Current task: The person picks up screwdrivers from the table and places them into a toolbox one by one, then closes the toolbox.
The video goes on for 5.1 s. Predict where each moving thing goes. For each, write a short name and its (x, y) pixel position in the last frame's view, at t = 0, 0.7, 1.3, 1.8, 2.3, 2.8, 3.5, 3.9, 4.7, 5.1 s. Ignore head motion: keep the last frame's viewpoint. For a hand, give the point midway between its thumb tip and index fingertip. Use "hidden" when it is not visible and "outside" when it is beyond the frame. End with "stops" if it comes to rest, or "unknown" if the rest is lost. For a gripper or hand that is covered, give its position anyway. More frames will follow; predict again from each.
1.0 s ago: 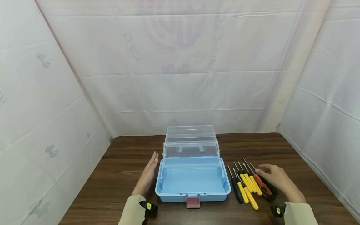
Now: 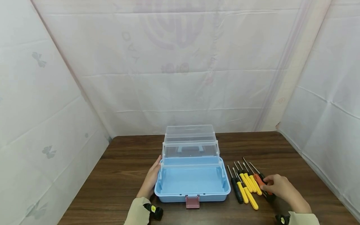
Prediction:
orange-handled screwdriver: (256, 177) (257, 177) (256, 177) (256, 177) (256, 177) (256, 177) (255, 174) (253, 172) (248, 165) (244, 162)
right hand: (258, 186) (258, 189) (259, 189) (259, 189) (260, 190) (260, 189) (259, 186) (257, 183) (252, 175) (249, 173)

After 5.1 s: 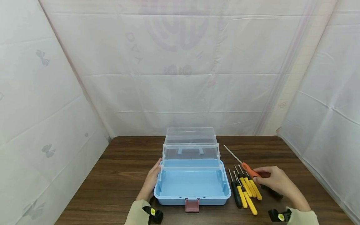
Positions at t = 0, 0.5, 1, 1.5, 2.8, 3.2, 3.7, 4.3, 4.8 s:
orange-handled screwdriver: (245, 166) (238, 164) (230, 163) (221, 165) (202, 176) (199, 180) (196, 184) (194, 189) (193, 191)
right hand: (249, 177) (244, 174) (235, 172) (228, 172) (209, 181) (205, 185) (202, 189) (200, 192) (199, 194)

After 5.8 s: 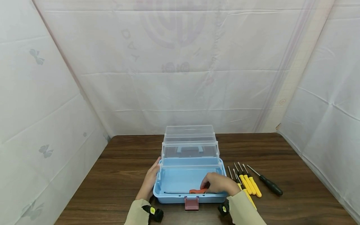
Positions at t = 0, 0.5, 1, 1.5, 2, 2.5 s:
right hand: (198, 194) (199, 195) (199, 192) (199, 189) (202, 183) (208, 177)

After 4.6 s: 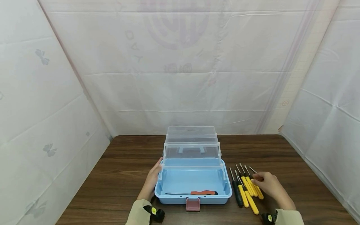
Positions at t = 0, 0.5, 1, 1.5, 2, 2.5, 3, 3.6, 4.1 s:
small yellow and black screwdriver: (253, 181) (253, 181) (254, 181) (254, 180) (255, 181) (255, 179) (253, 174) (246, 165) (239, 159)
right hand: (249, 180) (251, 184) (252, 185) (252, 186) (252, 186) (253, 183) (251, 177) (245, 168) (236, 163)

